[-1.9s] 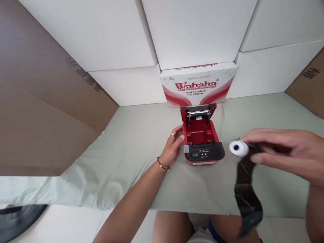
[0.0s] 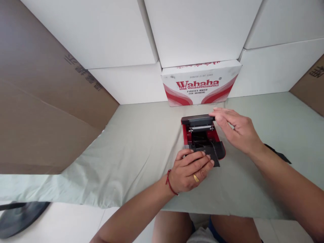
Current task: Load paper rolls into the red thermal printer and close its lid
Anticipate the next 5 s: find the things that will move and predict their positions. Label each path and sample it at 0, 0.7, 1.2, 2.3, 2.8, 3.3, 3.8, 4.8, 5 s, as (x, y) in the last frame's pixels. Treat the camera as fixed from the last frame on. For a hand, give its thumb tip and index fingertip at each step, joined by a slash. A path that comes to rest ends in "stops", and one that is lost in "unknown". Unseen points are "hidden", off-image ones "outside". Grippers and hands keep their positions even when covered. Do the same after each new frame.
black paper roll with white core: (273, 151) (273, 151) (273, 151) (273, 151) (273, 151) (273, 151) (273, 151) (253, 146) (209, 134)
black paper roll with white core: (199, 137) hidden hidden (199, 137) (204, 134) (202, 131) (242, 164) (233, 169) (233, 169)
left hand: (206, 170)/(220, 167) (184, 148)/(185, 137) (188, 147)/(179, 119) (186, 136)/(186, 125) (188, 141)/(189, 126) (188, 138)/(188, 126) stops
right hand: (216, 117)/(205, 115) (220, 146)/(210, 141) (216, 170)/(209, 157) (206, 135)/(203, 136) (206, 135)/(203, 131) (203, 131)/(199, 126) (241, 165)/(236, 156) (241, 146)/(233, 143) (208, 138)/(203, 130)

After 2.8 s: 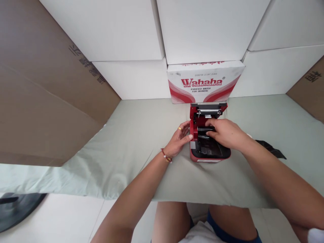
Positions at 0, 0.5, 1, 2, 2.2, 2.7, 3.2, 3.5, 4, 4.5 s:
black paper roll with white core: (255, 141) (255, 141) (255, 141) (254, 141) (212, 131) (205, 127) (202, 132) (204, 132) hidden hidden
black paper roll with white core: (206, 131) (205, 127) (241, 159) (235, 161) stops
left hand: (192, 136)/(192, 122) (192, 134)/(192, 122) (191, 132)/(191, 123) (190, 132)/(191, 123) (191, 132)/(191, 124) (205, 160)/(208, 146) (210, 163)/(211, 151) (210, 164)/(216, 156) (203, 160)/(209, 145) (190, 144)/(186, 126)
right hand: (208, 132)/(206, 128) (207, 128)/(201, 123) (241, 160)/(236, 152) (245, 139)/(236, 138) (212, 133)/(207, 126) (208, 127)/(203, 121) (218, 115)/(217, 119) (230, 108)/(221, 101) (225, 142)/(213, 135) (224, 158)/(215, 146)

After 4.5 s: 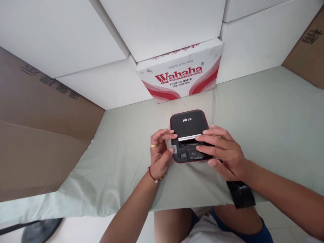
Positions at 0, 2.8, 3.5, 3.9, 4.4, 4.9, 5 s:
black paper roll with white core: (240, 190) (217, 138) (193, 126) (191, 125) (191, 124) (190, 129) (187, 130)
left hand: (174, 149)/(166, 130) (172, 138)/(167, 143) (169, 151)/(172, 143) (174, 153)/(178, 144) (177, 154)/(179, 145) (185, 164)/(191, 154) (186, 164)/(192, 155)
right hand: (208, 161)/(197, 149) (211, 140)/(209, 130) (193, 124)/(189, 118) (194, 126)/(187, 119) (191, 123)/(186, 117) (190, 123)/(185, 120) (190, 124)/(184, 124)

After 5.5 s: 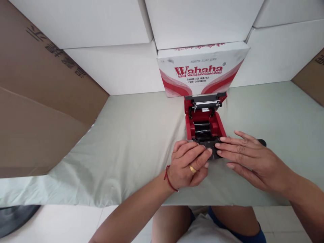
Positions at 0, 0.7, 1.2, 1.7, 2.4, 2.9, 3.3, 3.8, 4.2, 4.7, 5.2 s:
red thermal printer with black lid: (205, 126) (209, 130) (210, 132) (210, 132) (211, 134) (207, 130) stops
black paper roll with white core: (260, 143) (260, 143) (260, 143) (260, 143) (260, 143) (260, 143) (260, 143) (260, 143) (260, 143) (255, 142) (233, 137)
black paper roll with white core: (202, 128) (204, 127) hidden hidden hidden (204, 129) (203, 127) (211, 127) (247, 161) (234, 164) (234, 164)
left hand: (206, 163)/(215, 154) (206, 160)/(215, 156) (193, 158)/(195, 134) (189, 143)/(190, 126) (195, 144)/(182, 108) (194, 140)/(185, 110) (190, 128)/(188, 117) (191, 128)/(190, 118) (190, 128)/(189, 118) (190, 128)/(189, 118) (183, 128)/(180, 117)
right hand: (228, 163)/(213, 155) (231, 105)/(217, 100) (229, 140)/(220, 132) (227, 145)/(219, 135) (227, 164)/(220, 155) (233, 167)/(221, 162) (206, 125)/(201, 125) (209, 128)/(206, 124) (242, 164)/(242, 157) (259, 144)/(252, 138) (241, 137)/(236, 130)

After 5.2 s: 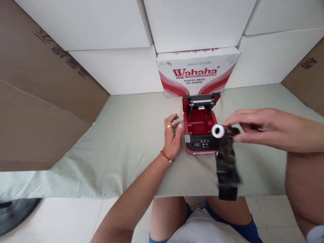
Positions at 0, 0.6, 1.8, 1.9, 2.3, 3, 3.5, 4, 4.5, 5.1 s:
black paper roll with white core: (225, 132) (201, 122) hidden hidden hidden (200, 127) (197, 127) (253, 122) (251, 161) (251, 161)
black paper roll with white core: (227, 182) (227, 182) (227, 182) (227, 182) (227, 182) (227, 182) (227, 182) (227, 182) (227, 154) (207, 120)
left hand: (181, 124)/(177, 115) (206, 152)/(206, 139) (189, 143)/(188, 124) (181, 135)/(183, 119) (188, 137)/(180, 120) (190, 137)/(177, 111) (188, 128)/(185, 115) (177, 127)/(166, 130) (175, 124)/(164, 121) (172, 132)/(174, 128)
right hand: (231, 131)/(228, 126) (205, 122)/(200, 118) (222, 132)/(212, 130) (221, 132)/(212, 130) (215, 148)/(207, 141) (211, 154)/(208, 153) (202, 125)/(200, 125) (251, 128)/(249, 124) (227, 155)/(220, 152) (207, 122)/(200, 116)

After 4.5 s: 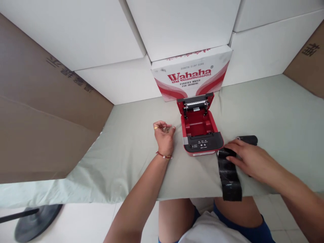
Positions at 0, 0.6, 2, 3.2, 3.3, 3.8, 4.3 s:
black paper roll with white core: (227, 153) (203, 121) (199, 134) (199, 134) (199, 134) (199, 134) (194, 127)
left hand: (175, 127)/(163, 125) (172, 135)/(172, 132) (179, 144)/(179, 127) (187, 141)/(179, 115) (188, 140)/(179, 115) (185, 130)/(181, 116) (187, 129)/(183, 117)
right hand: (229, 155)/(222, 152) (204, 122)/(197, 117) (220, 120)/(209, 118) (216, 155)/(208, 150) (215, 156)/(209, 150) (208, 123)/(206, 130) (202, 125)/(199, 124)

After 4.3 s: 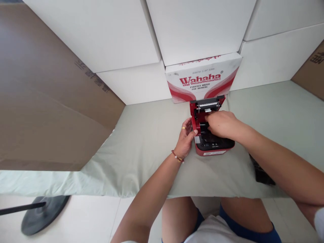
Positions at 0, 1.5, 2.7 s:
black paper roll with white core: (205, 127) (245, 130) (245, 164)
left hand: (198, 129)/(193, 118) (184, 127)/(185, 128) (185, 131)/(188, 132)
right hand: (212, 125)/(209, 125) (246, 127)/(238, 126) unknown

